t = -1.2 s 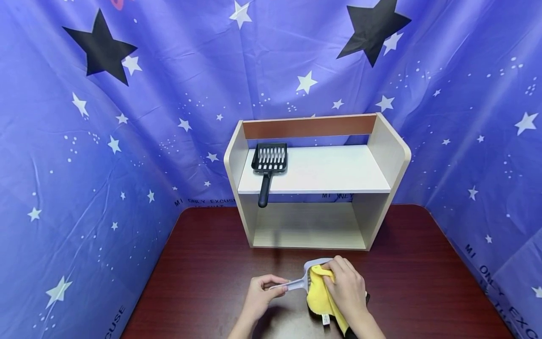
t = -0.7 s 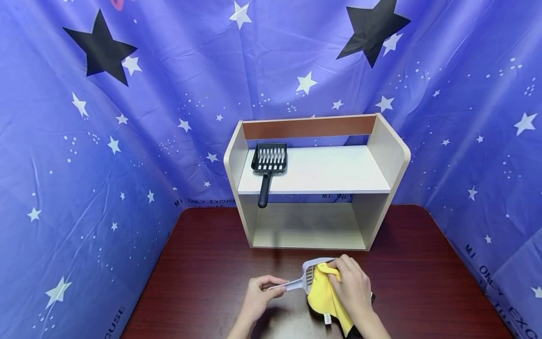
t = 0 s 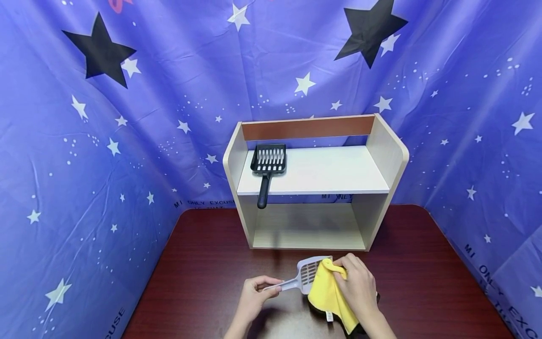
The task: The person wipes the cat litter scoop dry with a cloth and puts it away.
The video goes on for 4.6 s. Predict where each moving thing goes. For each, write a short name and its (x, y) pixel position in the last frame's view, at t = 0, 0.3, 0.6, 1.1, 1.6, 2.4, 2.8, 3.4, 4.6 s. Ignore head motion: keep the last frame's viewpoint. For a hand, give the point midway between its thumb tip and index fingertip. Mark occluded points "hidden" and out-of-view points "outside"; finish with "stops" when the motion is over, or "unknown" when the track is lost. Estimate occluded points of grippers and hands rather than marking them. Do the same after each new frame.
yellow cloth: (329, 293) (331, 291) (327, 293) (318, 289) (317, 291) (320, 293) stops
right hand: (339, 269) (340, 271) (335, 276) (324, 277) (320, 276) (328, 274) (330, 274) (332, 272) (325, 273)

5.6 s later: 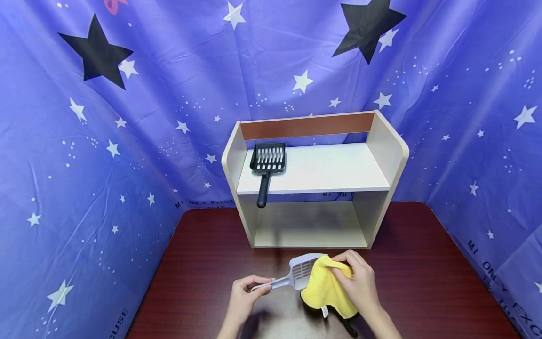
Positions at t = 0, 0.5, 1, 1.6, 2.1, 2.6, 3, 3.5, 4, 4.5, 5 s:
light gray litter scoop: (297, 275) (291, 274) (290, 274) (295, 282) (304, 286) (302, 288) (301, 288) (299, 284) (296, 280) (294, 277) (294, 270)
yellow cloth: (328, 287) (332, 285) (346, 273) (343, 263) (327, 262) (314, 270) (311, 270) (316, 269) (324, 271) (331, 275) (337, 274)
left hand: (274, 286) (266, 285) (264, 285) (270, 288) (277, 288) (276, 287) (275, 287) (271, 285) (269, 284) (266, 282) (267, 275)
right hand: (336, 266) (342, 267) (359, 255) (352, 249) (331, 260) (321, 273) (324, 276) (329, 275) (336, 274) (340, 273) (343, 260)

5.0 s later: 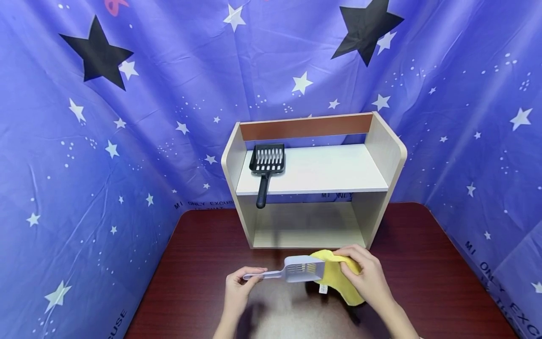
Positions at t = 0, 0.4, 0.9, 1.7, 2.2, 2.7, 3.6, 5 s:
light gray litter scoop: (293, 270) (299, 263) (294, 261) (295, 263) (304, 268) (302, 269) (290, 259) (305, 272)
yellow cloth: (336, 274) (328, 256) (327, 264) (337, 267) (339, 273) (337, 273) (336, 273) (327, 259)
left hand: (266, 276) (273, 266) (268, 264) (268, 267) (275, 267) (273, 266) (264, 261) (278, 269)
right hand: (342, 260) (328, 247) (327, 252) (337, 245) (320, 251) (319, 253) (332, 253) (316, 249)

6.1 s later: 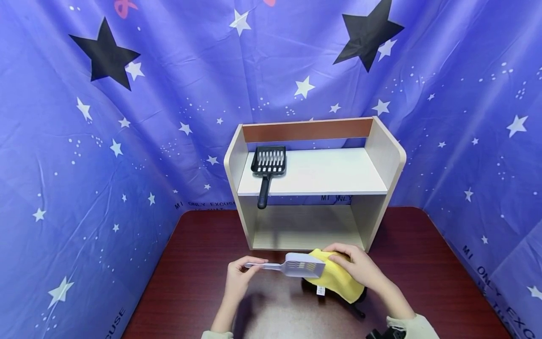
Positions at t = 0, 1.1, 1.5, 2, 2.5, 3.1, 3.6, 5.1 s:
light gray litter scoop: (294, 266) (292, 263) (296, 266) (300, 269) (300, 272) (294, 268) (289, 263) (297, 248)
yellow cloth: (337, 275) (341, 273) (340, 269) (337, 270) (337, 273) (336, 275) (337, 279) (324, 271)
left hand: (267, 265) (267, 264) (270, 266) (272, 269) (273, 270) (268, 268) (264, 265) (282, 275)

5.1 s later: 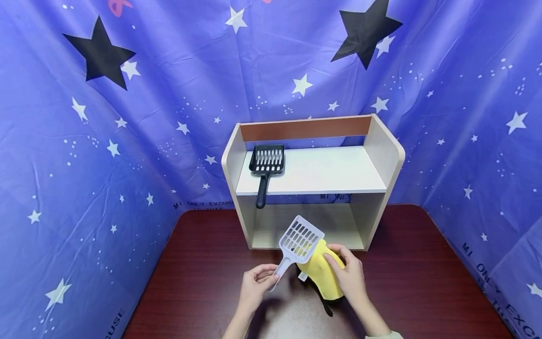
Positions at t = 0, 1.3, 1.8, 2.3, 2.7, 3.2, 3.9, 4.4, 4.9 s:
light gray litter scoop: (296, 248) (295, 246) (298, 250) (301, 256) (298, 252) (296, 248) (302, 251) (303, 256) (304, 260)
left hand: (282, 274) (289, 278) (291, 283) (293, 288) (290, 283) (289, 277) (294, 281) (294, 285) (293, 291)
right hand: (329, 253) (322, 258) (331, 254) (340, 249) (339, 250) (332, 261) (331, 262) (336, 261) (341, 259)

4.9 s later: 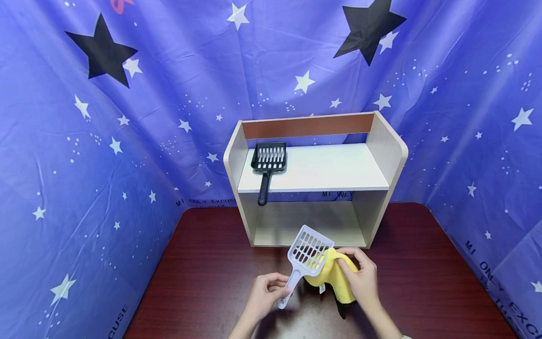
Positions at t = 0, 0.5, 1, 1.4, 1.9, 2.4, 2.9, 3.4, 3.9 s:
light gray litter scoop: (306, 257) (305, 261) (304, 265) (309, 268) (309, 260) (306, 251) (303, 241) (301, 230) (299, 222)
yellow cloth: (334, 274) (339, 272) (341, 270) (341, 280) (336, 281) (337, 283) (339, 284) (341, 286) (342, 288)
left hand: (295, 288) (294, 291) (289, 289) (291, 290) (291, 281) (290, 274) (287, 265) (288, 257) (289, 251)
right hand: (342, 257) (346, 254) (346, 253) (340, 258) (342, 261) (348, 266) (351, 267) (353, 270) (354, 272)

